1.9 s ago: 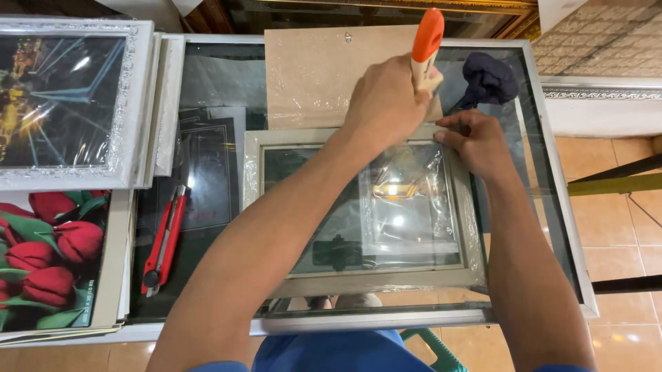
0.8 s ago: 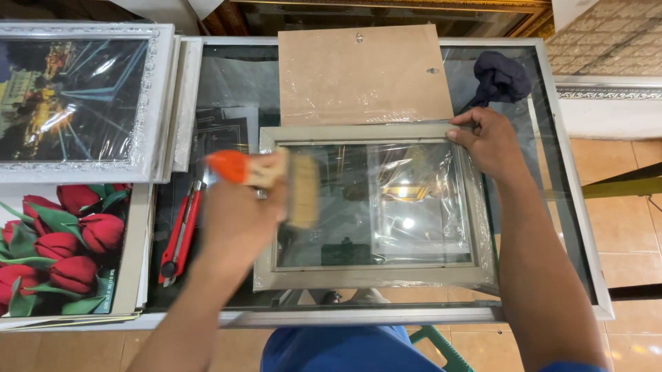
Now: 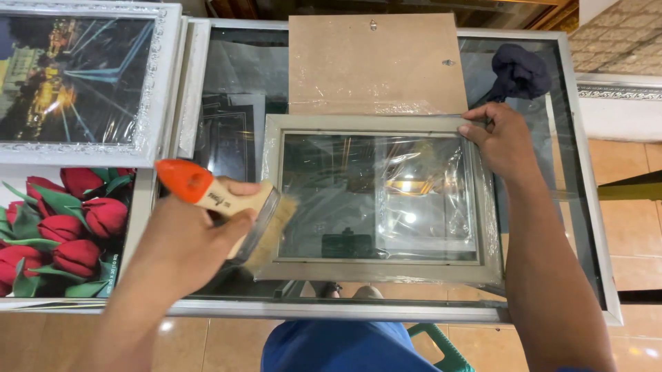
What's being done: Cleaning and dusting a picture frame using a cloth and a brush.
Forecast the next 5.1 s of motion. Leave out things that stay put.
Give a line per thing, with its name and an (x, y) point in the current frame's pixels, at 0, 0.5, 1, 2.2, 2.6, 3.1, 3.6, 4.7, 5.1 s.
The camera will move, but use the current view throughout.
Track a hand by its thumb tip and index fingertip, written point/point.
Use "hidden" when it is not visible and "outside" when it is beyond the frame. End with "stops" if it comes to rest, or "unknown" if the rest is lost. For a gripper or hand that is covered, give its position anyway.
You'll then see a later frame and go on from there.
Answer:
paintbrush with orange-tipped wooden handle: (236, 205) (297, 108) (364, 149) (525, 308) (471, 172) (528, 136) (362, 174) (530, 122) (385, 227)
left hand: (244, 224)/(258, 198) (296, 107)/(318, 96) (364, 143)/(385, 129) (489, 289)/(506, 293) (478, 198)/(447, 172) (274, 124)/(270, 115) (277, 124)/(274, 125) stops
right hand: (464, 131)/(466, 122) (464, 133)/(465, 125) (465, 132)/(468, 125) (505, 96)/(470, 113) (470, 200)/(435, 163) (530, 126)/(516, 115) (336, 186)/(336, 158) (530, 139)/(534, 108) (370, 240)/(353, 217)

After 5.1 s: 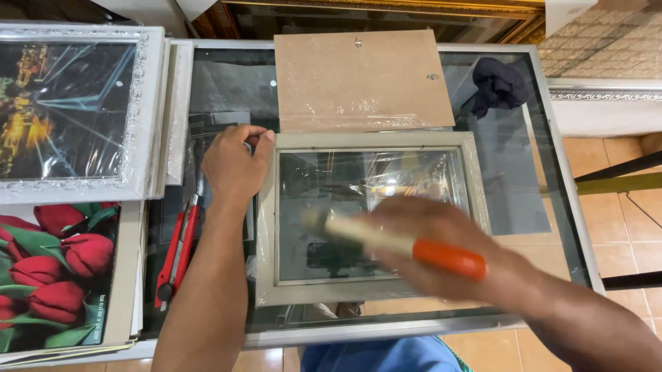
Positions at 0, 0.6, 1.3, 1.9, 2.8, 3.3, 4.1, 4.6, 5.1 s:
paintbrush with orange-tipped wooden handle: (388, 240) (313, 194) (381, 170) (354, 220) (597, 209) (427, 267) (424, 270) (370, 245) (486, 218)
right hand: (374, 254)/(356, 232) (317, 191)/(296, 185) (362, 171)/(368, 157) (342, 222)/(329, 207) (577, 207)/(591, 173) (409, 282)/(395, 248) (427, 275)/(408, 246) (362, 247)/(354, 225) (481, 215)/(475, 201)

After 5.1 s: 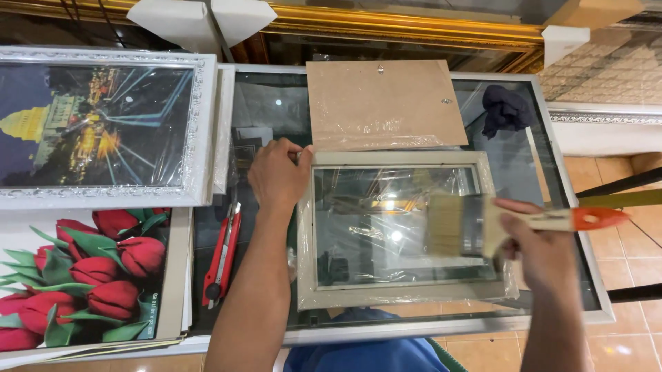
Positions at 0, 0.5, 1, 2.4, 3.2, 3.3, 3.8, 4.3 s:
paintbrush with orange-tipped wooden handle: (512, 222) (524, 209) (372, 173) (514, 269) (562, 205) (460, 211) (566, 199) (543, 182)
right hand: (508, 220)/(501, 207) (523, 204)/(520, 186) (358, 170)/(357, 154) (507, 286)/(485, 262) (548, 197)/(548, 183) (445, 210)/(443, 189) (555, 193)/(556, 184) (532, 184)/(530, 167)

